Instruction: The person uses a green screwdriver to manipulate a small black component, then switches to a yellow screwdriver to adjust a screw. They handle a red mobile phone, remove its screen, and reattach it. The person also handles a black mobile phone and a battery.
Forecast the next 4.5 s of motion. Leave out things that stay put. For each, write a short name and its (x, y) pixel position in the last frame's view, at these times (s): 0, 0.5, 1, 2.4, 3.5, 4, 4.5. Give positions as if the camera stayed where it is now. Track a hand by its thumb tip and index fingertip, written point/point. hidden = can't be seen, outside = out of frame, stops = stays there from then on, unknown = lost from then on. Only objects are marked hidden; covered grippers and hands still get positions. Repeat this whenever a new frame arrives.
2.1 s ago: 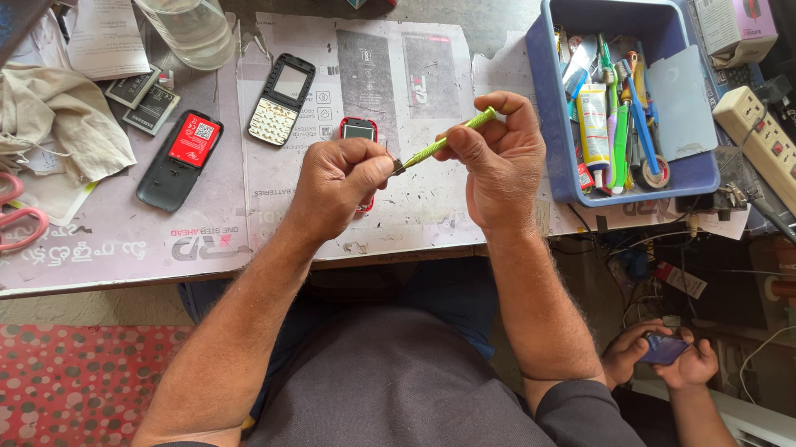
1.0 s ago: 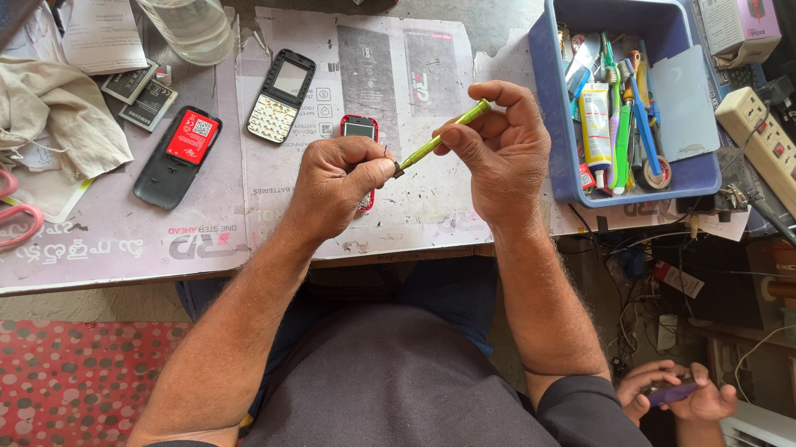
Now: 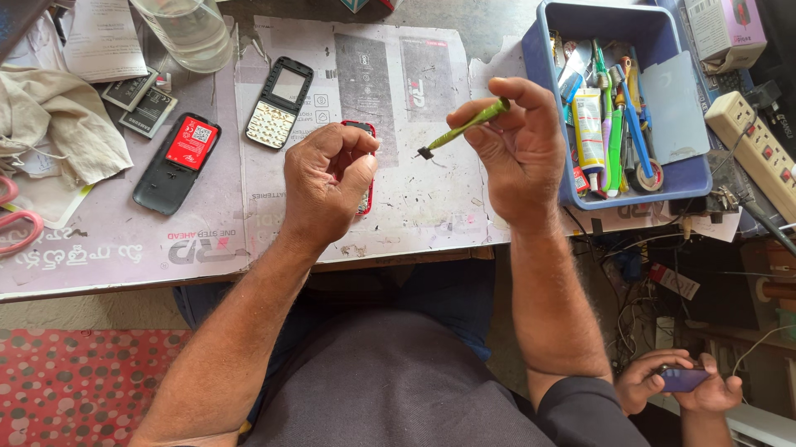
green screwdriver: (465, 127) (441, 122) (444, 119) (419, 98) (85, 180) (84, 182) (110, 162)
small black component with wires: (425, 153) (426, 142) (430, 136) (378, 137) (73, 225) (76, 226) (105, 224)
left hand: (367, 159)/(374, 152) (365, 159)/(369, 157) (362, 160)/(369, 159) (100, 221)/(75, 211) (49, 265)/(38, 274) (43, 269)/(31, 278) (85, 263)/(46, 257)
right hand: (469, 127)/(494, 94) (433, 127)/(438, 90) (439, 114)/(445, 76) (433, 77)/(451, 41) (95, 180)/(62, 138) (91, 181)/(58, 138) (98, 147)/(89, 84)

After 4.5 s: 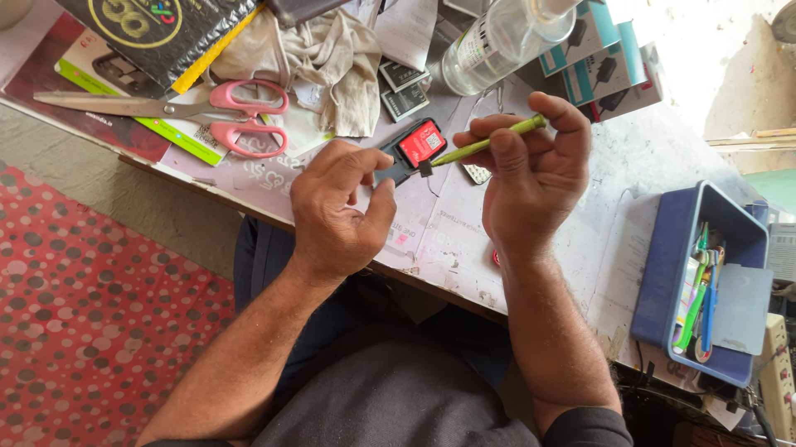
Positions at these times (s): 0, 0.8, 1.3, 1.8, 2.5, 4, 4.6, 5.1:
green screwdriver: (485, 144) (488, 143) (496, 147) (487, 152) (484, 159) (503, 152) (551, 162) (672, 304)
small black component with wires: (425, 169) (429, 170) (431, 167) (424, 171) (421, 175) (439, 166) (486, 177) (657, 270)
left hand: (386, 182)/(386, 163) (414, 186)/(412, 171) (411, 181)/(404, 176) (412, 181)/(404, 177) (413, 183)/(404, 181) (391, 166)/(388, 152) (396, 174)/(392, 167) (386, 138)/(389, 134)
right hand: (503, 136)/(533, 101) (512, 128)/(533, 97) (517, 139)/(546, 109) (507, 147)/(537, 118) (499, 156)/(530, 130) (521, 146)/(551, 122) (585, 156)/(603, 126) (670, 325)/(689, 328)

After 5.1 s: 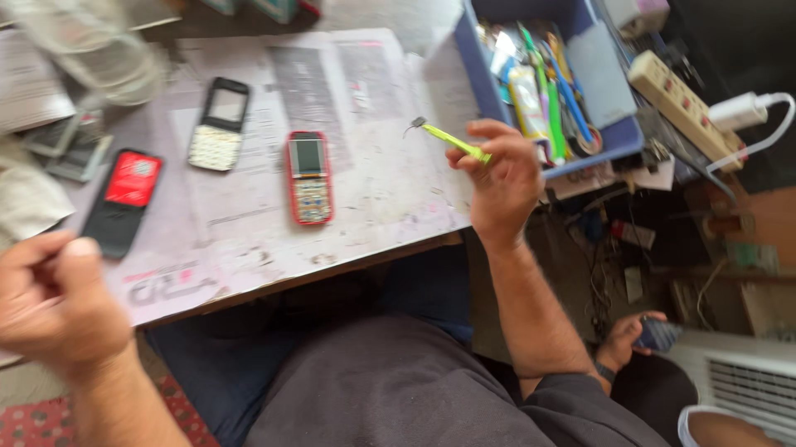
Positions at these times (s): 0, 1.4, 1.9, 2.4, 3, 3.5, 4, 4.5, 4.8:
green screwdriver: (453, 140) (448, 168) (433, 178) (433, 178) (433, 178) (433, 178) (433, 178) (412, 176) (376, 184)
small black component with wires: (418, 122) (441, 149) (422, 150) (422, 150) (422, 150) (422, 150) (422, 150) (399, 150) (365, 160)
red mobile phone with exposed board: (310, 178) (310, 178) (310, 178) (310, 178) (310, 178) (272, 178) (252, 179) (236, 179) (250, 175)
left hand: (78, 256)/(75, 250) (97, 244)/(97, 245) (161, 260)/(150, 265) (140, 250)/(131, 260) (292, 207)/(235, 158) (292, 191)/(261, 163) (274, 180)/(262, 154) (262, 201)/(220, 153) (289, 193)/(272, 157)
right hand: (464, 161)/(485, 146) (448, 173)/(450, 163) (353, 180)/(357, 172) (342, 181)/(346, 174) (311, 162)/(313, 140) (312, 157)/(315, 139) (339, 174)/(346, 163) (414, 202)/(418, 176) (376, 214)/(373, 190)

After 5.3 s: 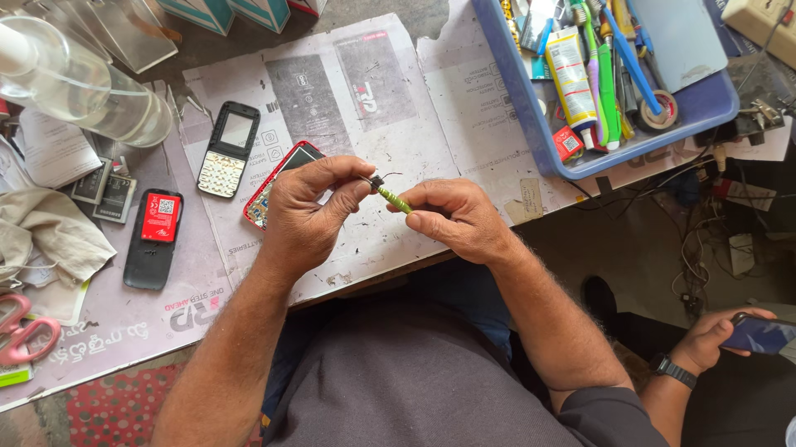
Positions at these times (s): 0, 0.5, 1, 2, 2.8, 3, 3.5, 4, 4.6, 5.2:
green screwdriver: (397, 201) (411, 209) (411, 209) (413, 212) (415, 209) (415, 207) (414, 204) (409, 204) (402, 204) (406, 209)
small black component with wires: (376, 183) (371, 205) (373, 199) (371, 204) (363, 196) (363, 195) (353, 186) (360, 197) (381, 204) (379, 205)
left hand: (369, 188)/(372, 171) (354, 184)/(356, 169) (364, 206)/(364, 188) (366, 217)/(368, 196) (359, 207)/(362, 187) (359, 206)/(361, 188) (351, 198)/(349, 179) (358, 209)/(354, 187) (373, 213)/(367, 200) (373, 211)/(367, 199)
right hand: (411, 220)/(396, 209) (405, 215)/(417, 205) (404, 218)/(413, 205) (402, 223)/(412, 208) (406, 217)/(415, 204) (407, 219)/(416, 206) (409, 217)/(418, 205) (418, 215)/(413, 213) stops

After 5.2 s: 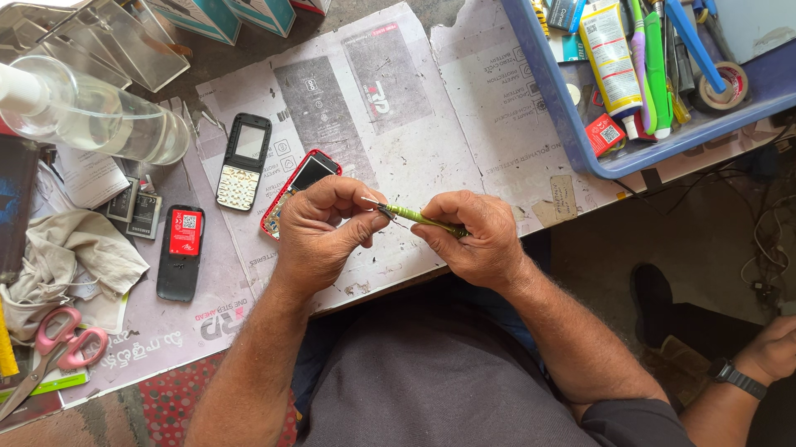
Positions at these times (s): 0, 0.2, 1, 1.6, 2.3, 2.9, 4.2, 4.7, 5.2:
small black component with wires: (386, 214) (386, 214) (399, 215) (399, 210) (400, 211) (403, 209) (404, 207) hidden hidden
left hand: (382, 217)/(375, 205) (381, 217)/(374, 205) (383, 211)/(370, 186) (383, 209)/(378, 197) (371, 213)/(379, 209) (386, 220)/(388, 209) (379, 206)/(391, 200) (380, 202)/(404, 208) (377, 198)/(401, 208)
right hand: (413, 229)/(428, 215) (413, 231)/(430, 216) (416, 225)/(429, 210) (419, 227)/(431, 212) (426, 232)/(428, 221) (429, 220)/(423, 232) (408, 237)/(418, 224) (408, 234)/(413, 220) (408, 234)/(411, 221)

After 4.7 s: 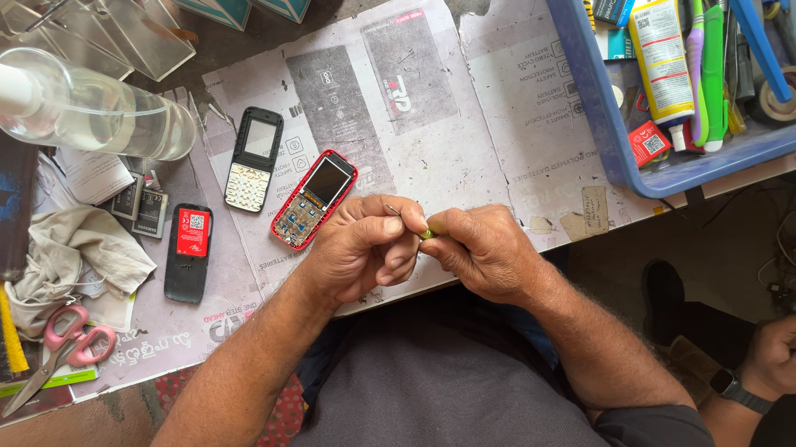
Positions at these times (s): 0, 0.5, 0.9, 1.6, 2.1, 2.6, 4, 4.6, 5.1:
left hand: (392, 218)/(419, 225) (389, 213)/(415, 225) (391, 215)/(415, 228) (391, 214)/(421, 226) (393, 214)/(418, 229) (396, 217)/(418, 226) (394, 216)/(421, 229) (397, 218)/(421, 230) (408, 226)/(434, 217)
right hand: (421, 251)/(426, 235) (421, 251)/(425, 235) (422, 246)/(425, 235) (424, 242)/(424, 235) (422, 243)/(425, 236) (423, 243)/(423, 235) (423, 242)/(427, 242) (423, 241)/(430, 244) (426, 244)/(401, 205)

